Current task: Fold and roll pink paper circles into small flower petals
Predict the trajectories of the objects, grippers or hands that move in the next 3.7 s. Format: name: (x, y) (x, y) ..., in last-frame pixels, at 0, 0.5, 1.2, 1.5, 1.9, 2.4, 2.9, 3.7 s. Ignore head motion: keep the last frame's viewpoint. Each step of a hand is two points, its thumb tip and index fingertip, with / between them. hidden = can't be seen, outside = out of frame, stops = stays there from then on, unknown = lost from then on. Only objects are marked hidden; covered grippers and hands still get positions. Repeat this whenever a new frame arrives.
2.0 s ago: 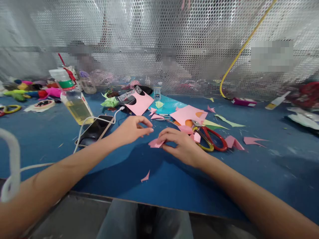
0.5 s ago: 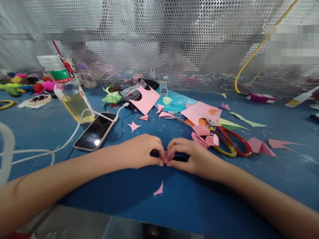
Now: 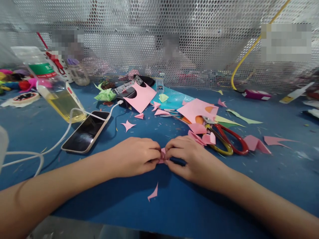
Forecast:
small folded pink paper circle: (163, 156) (163, 155) (163, 155) (166, 161) (163, 159) (162, 164) (164, 164) (165, 168)
left hand: (158, 161)/(158, 163) (162, 161)/(161, 162) (160, 163)/(162, 162) (153, 158)/(158, 162) (157, 151)/(154, 153) (160, 157)/(157, 159) (162, 156)/(162, 159) (162, 166)/(159, 164)
right hand: (167, 161)/(165, 163) (166, 160)/(164, 162) (167, 162)/(165, 162) (169, 152)/(164, 149) (167, 159)/(162, 154) (166, 156)/(176, 167) (177, 137)/(176, 140) (196, 154)/(186, 159)

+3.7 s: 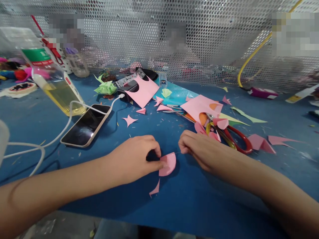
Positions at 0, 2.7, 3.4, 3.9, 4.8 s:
left hand: (165, 163)/(161, 160) (166, 168)/(155, 168) (166, 157)/(168, 160) (165, 158)/(169, 163) (161, 150)/(162, 151)
right hand: (199, 151)/(188, 156) (189, 163)/(187, 171) (177, 155)/(173, 156) (180, 157)/(174, 162) (192, 152)/(186, 160)

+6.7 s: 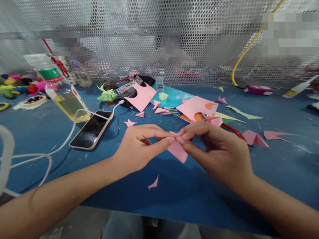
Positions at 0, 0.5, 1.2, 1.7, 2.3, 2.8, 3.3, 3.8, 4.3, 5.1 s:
small folded pink paper circle: (177, 147) (176, 145) (182, 141) (182, 143) (176, 139) (175, 141) (177, 142) (175, 144) (173, 142) (174, 147)
left hand: (172, 140)/(176, 139) (171, 140)/(174, 139) (177, 144)/(173, 142) (179, 152)/(174, 147) (172, 141)/(177, 139) (173, 140)/(175, 141) (170, 140)/(175, 140) (170, 140)/(173, 142) (174, 145)/(173, 144) (176, 148)/(174, 141)
right hand: (181, 140)/(184, 141) (181, 141)/(184, 141) (187, 133)/(193, 130) (187, 136)/(193, 137) (183, 139)/(185, 140) (182, 140)/(185, 141) (182, 140)/(185, 139) (182, 142)/(184, 142) (183, 145)/(184, 146) (179, 148)/(190, 151)

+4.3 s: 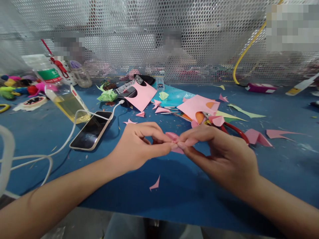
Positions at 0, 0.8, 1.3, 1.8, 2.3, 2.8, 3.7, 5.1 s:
small folded pink paper circle: (175, 143) (176, 148) (172, 142) (176, 146) (174, 144) (174, 144) (166, 174) (168, 174)
left hand: (175, 146)/(174, 144) (178, 148)/(175, 141) (176, 148)/(170, 150) (173, 146)/(174, 138) (171, 141)/(173, 139) (175, 151)/(169, 147) (170, 167)/(167, 153) (168, 168)/(164, 177)
right hand: (184, 145)/(186, 147) (181, 149)/(193, 152) (181, 149)/(189, 151) (182, 147)/(194, 149) (179, 144)/(191, 142) (184, 146)/(194, 152) (170, 158)/(165, 154) (179, 136)/(178, 141)

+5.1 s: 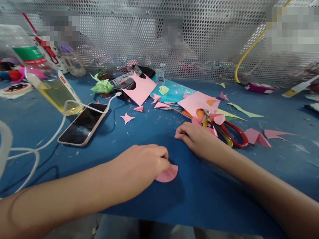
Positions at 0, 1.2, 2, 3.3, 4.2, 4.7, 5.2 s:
left hand: (167, 167)/(162, 175) (167, 162)/(167, 164) (165, 163)/(168, 166) (174, 166)/(170, 166) (167, 169)/(169, 168) (168, 168)/(169, 168) (169, 168)/(169, 171)
right hand: (178, 133)/(177, 138) (185, 162)/(184, 172) (174, 158)/(175, 164) (184, 160)/(184, 168) (188, 161)/(188, 170) (187, 159)/(186, 169) (187, 160)/(183, 168)

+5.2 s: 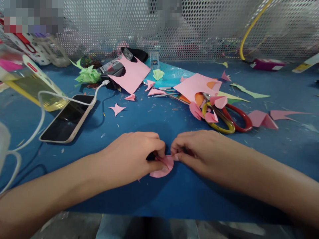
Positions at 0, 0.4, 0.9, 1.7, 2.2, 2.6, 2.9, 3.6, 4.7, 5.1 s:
small folded pink paper circle: (162, 167) (163, 167) (163, 166) (162, 167) (162, 167) (162, 167) (162, 167) (162, 168) (163, 169) (163, 154)
left hand: (161, 161)/(162, 164) (159, 162)/(161, 163) (162, 164)/(156, 168) (160, 160)/(162, 160) (159, 161)/(164, 162) (160, 160)/(165, 162) (159, 160)/(165, 161) (161, 161)/(163, 163) (168, 160)/(163, 158) (160, 148)/(158, 149)
right hand: (181, 151)/(177, 159) (182, 153)/(181, 161) (178, 150)/(174, 157) (185, 157)/(183, 164) (179, 158)/(182, 163) (176, 160)/(178, 165) (171, 157)/(177, 163) unknown

